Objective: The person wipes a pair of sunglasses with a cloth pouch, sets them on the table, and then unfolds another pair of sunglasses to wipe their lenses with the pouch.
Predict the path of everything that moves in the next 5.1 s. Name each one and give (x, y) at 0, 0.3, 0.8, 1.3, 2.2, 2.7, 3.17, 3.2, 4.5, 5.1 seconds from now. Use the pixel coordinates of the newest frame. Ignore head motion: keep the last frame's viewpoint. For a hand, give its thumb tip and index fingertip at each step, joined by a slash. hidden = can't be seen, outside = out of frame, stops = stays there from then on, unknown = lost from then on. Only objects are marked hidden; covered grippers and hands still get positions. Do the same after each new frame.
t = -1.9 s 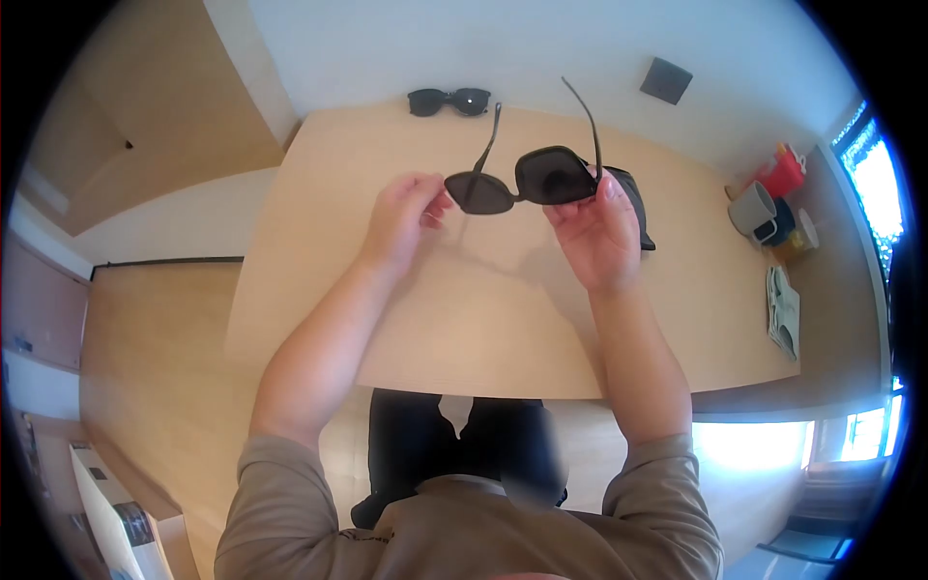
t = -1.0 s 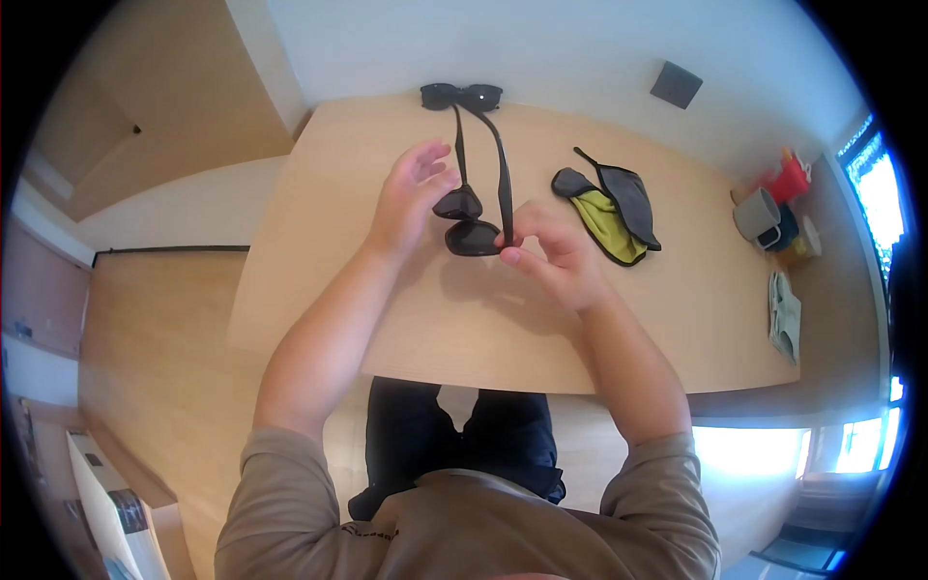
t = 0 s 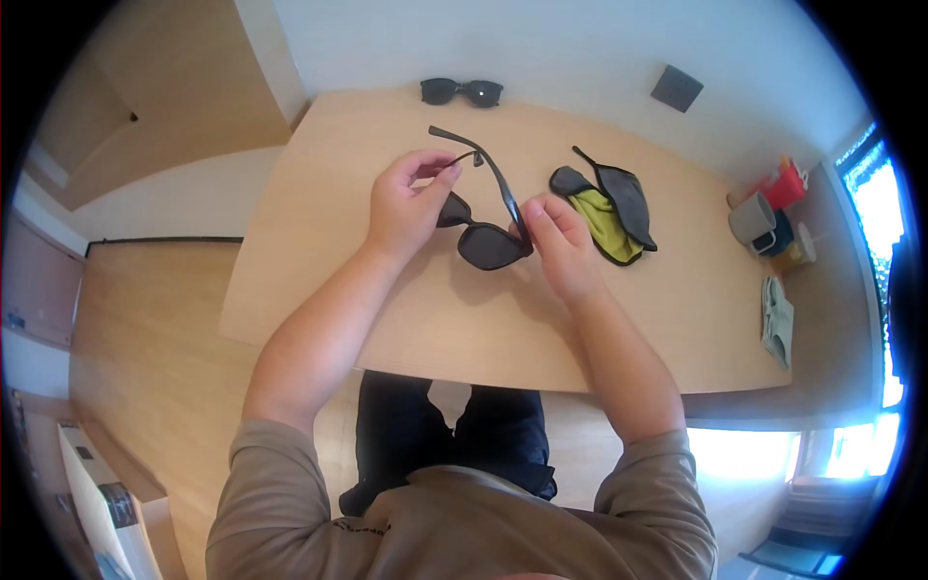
black square-lens sunglasses: (473, 226) (466, 224) (478, 229) (465, 216) (473, 193) (470, 212) (457, 209) (458, 209) (492, 226) (502, 235)
gray and yellow-green cloth pouch: (615, 209) (615, 209) (615, 209) (615, 209) (615, 209) (605, 204) (614, 188) (615, 185) (537, 275) (539, 276)
left hand: (456, 167)/(452, 158) (447, 164)/(444, 160) (461, 175)/(458, 177) (471, 187)/(487, 204) (482, 204)/(495, 186) (492, 242)/(494, 216) (485, 245)/(491, 219) (485, 245)/(492, 220) (468, 234)/(500, 224) (475, 249)/(506, 238)
right hand: (527, 205)/(518, 222) (515, 215)/(512, 226) (531, 210)/(522, 207) (497, 246)/(493, 230) (505, 235)/(504, 221) (618, 208)/(632, 192) (654, 156)/(658, 140) (660, 151)/(665, 134) (543, 268)/(554, 248) (545, 247)/(566, 226)

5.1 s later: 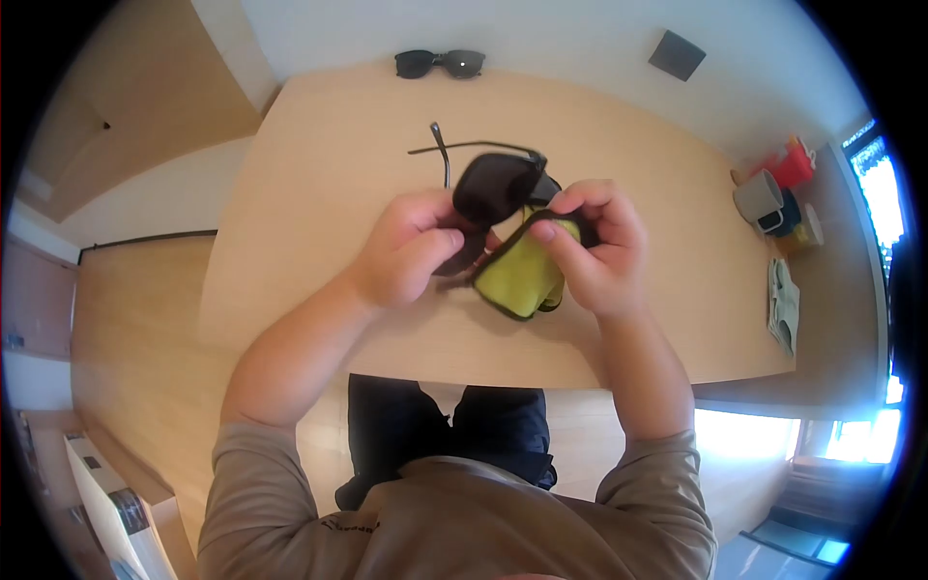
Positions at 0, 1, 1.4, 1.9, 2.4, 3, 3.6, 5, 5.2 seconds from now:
black square-lens sunglasses: (483, 217) (486, 225) (484, 226) (483, 226) (484, 223) (486, 223) (485, 219) (506, 207) (499, 211)
gray and yellow-green cloth pouch: (525, 268) (499, 283) (511, 258) (511, 253) (512, 256) (493, 278) (496, 272) (508, 264) (508, 262)
left hand: (451, 235)/(488, 221) (449, 260)/(496, 237) (461, 265)/(501, 248) (460, 269)/(491, 255) (458, 254)/(499, 247) (458, 238)/(492, 245) (433, 207)/(498, 238) (468, 275)/(502, 261) (474, 278)/(506, 254)
right hand: (534, 231)/(558, 206) (493, 240)/(512, 228) (531, 201)/(532, 212) (528, 203)/(537, 198) (521, 207)/(532, 199) (510, 215)/(519, 213) (513, 210)/(517, 206) (507, 205)/(516, 212) (506, 202)/(514, 216)

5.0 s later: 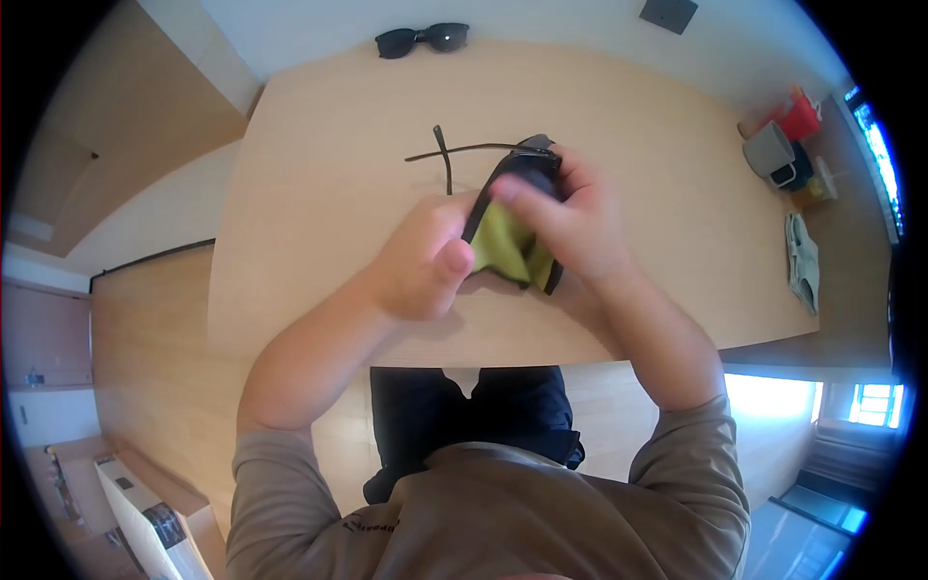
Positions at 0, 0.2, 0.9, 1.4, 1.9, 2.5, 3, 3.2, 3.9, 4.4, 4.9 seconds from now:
black square-lens sunglasses: (500, 174) (493, 180) (481, 204) (491, 207) (497, 199) (487, 199) (478, 198) (476, 200) (473, 201) (475, 203) (483, 209)
gray and yellow-green cloth pouch: (509, 236) (508, 234) (520, 234) (506, 264) (495, 264) (511, 233) (490, 265) (513, 232) (495, 270) (501, 250) (529, 239)
left hand: (461, 253)/(505, 234) (470, 256)/(509, 225) (372, 220)/(507, 228) (391, 231)/(509, 222) (410, 237)/(518, 221) (439, 259)/(511, 240) (358, 191)/(500, 206) (347, 184)/(498, 215) (330, 176)/(496, 196) (333, 177)/(491, 192) (348, 163)/(505, 198)
right hand: (502, 173)/(515, 180) (501, 169)/(513, 185) (541, 174)/(532, 194) (503, 218)/(516, 183) (488, 202)/(523, 165) (497, 191)/(523, 167) (491, 216)/(497, 163) (518, 195)/(521, 152) (488, 234)/(487, 180) (508, 207)/(535, 197) (551, 166)/(555, 167)

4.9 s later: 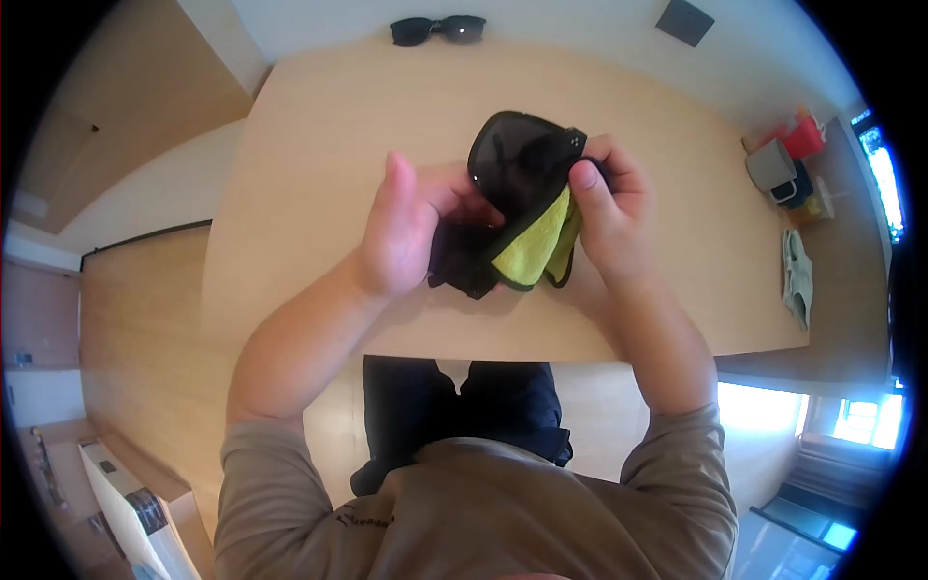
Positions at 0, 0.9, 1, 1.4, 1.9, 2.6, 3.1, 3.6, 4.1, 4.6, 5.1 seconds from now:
black square-lens sunglasses: (496, 202) (490, 192) (495, 183) (482, 172) (457, 154) (438, 147) (422, 137) (418, 136) (442, 143) (441, 141) (450, 143)
gray and yellow-green cloth pouch: (538, 235) (489, 281) (486, 292) (490, 279) (491, 276) (457, 258) (450, 257) (460, 257) (473, 250) (448, 265) (452, 271)
left hand: (361, 145)/(517, 193) (368, 137)/(519, 166) (371, 133)/(518, 162) (363, 119)/(499, 141) (352, 112)/(479, 134) (356, 106)/(464, 121) (325, 114)/(447, 119) (308, 118)/(441, 111) (334, 114)/(468, 112) (330, 110)/(467, 118) (338, 104)/(479, 124)
right hand: (566, 164)/(569, 166) (473, 260)/(477, 183) (471, 260)/(477, 191) (472, 240)/(484, 204) (473, 248)/(492, 212) (499, 236)/(471, 218) (471, 258)/(428, 219) (489, 249)/(456, 231) (496, 220)/(462, 189) (473, 247)/(433, 228) (477, 241)/(440, 224)

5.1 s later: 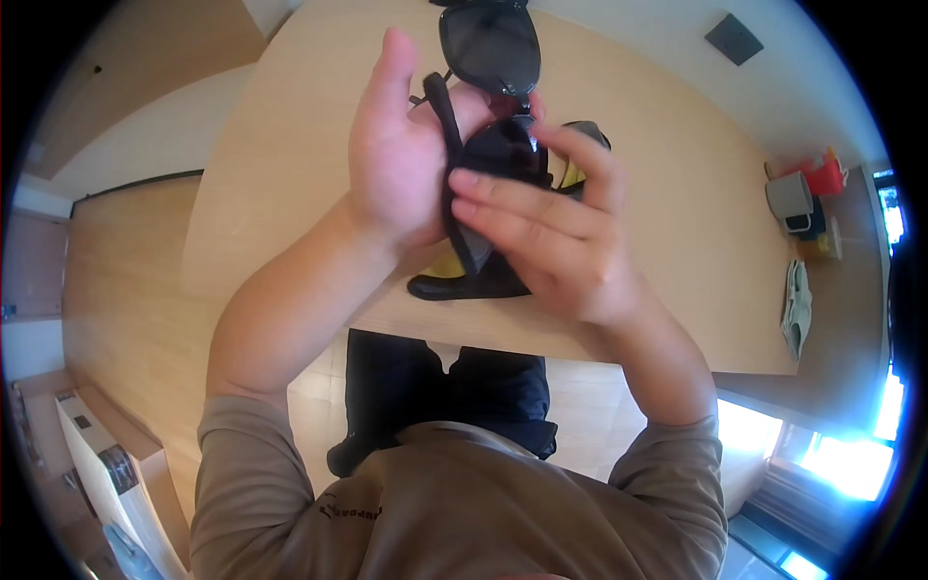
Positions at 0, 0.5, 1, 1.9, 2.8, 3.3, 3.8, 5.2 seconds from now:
black square-lens sunglasses: (505, 104) (477, 84) (488, 94) (484, 90) (498, 106) (484, 96) (455, 74) (466, 82)
gray and yellow-green cloth pouch: (481, 249) (503, 240) (515, 228) (630, 203) (510, 226) (507, 230) (512, 238) (502, 239)
left hand: (378, 38)/(541, 91) (340, 37)/(508, 64) (347, 45)/(520, 61) (339, 45)/(516, 72) (356, 51)/(526, 90) (356, 40)/(503, 84) (329, 30)/(470, 61) (338, 33)/(485, 77)
right hand: (512, 219)/(478, 194) (531, 202)/(495, 180) (544, 198)/(520, 164) (688, 195)/(699, 162) (530, 171)/(550, 156) (526, 187)/(536, 171) (545, 205)/(552, 196) (508, 218)/(513, 206)

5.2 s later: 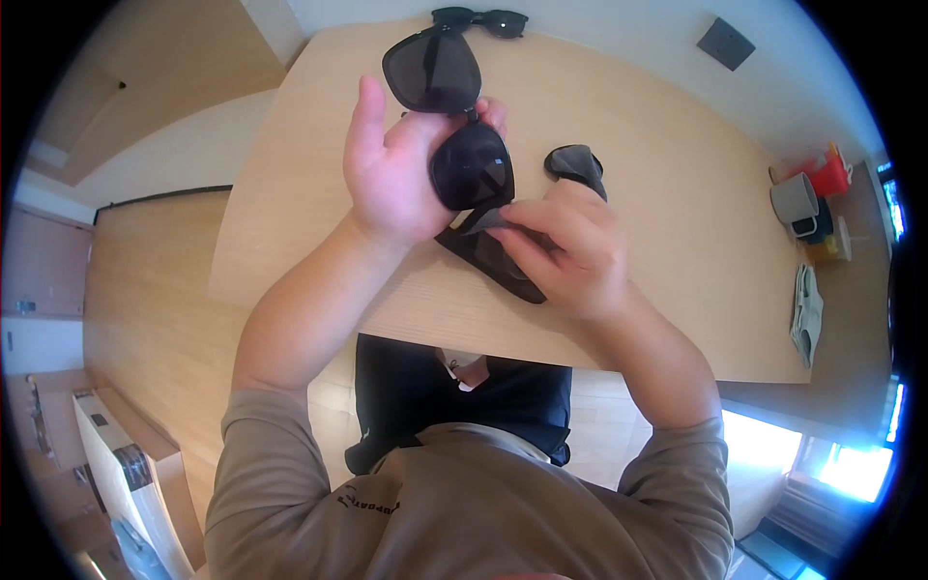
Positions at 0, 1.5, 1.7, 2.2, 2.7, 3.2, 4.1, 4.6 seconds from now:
black square-lens sunglasses: (460, 116) (499, 184) (491, 188) (488, 186) (492, 179) (507, 194) (507, 235) (492, 241)
gray and yellow-green cloth pouch: (496, 251) (569, 248) (569, 251) (564, 252) (565, 251) (572, 252) (567, 258) (564, 260)
left hand: (350, 77)/(477, 110) (518, 201)/(490, 156) (506, 184)/(484, 149) (460, 110)/(443, 115) (425, 110)/(414, 123) (322, 78)/(361, 95) (496, 172)/(551, 219) (518, 156)/(550, 233)
right hand: (501, 233)/(504, 222) (568, 169)/(566, 170) (563, 183)/(562, 183) (549, 192)/(556, 185) (558, 182)/(561, 174) (584, 177)/(588, 165) (581, 217)/(577, 198) (565, 200)/(552, 179)

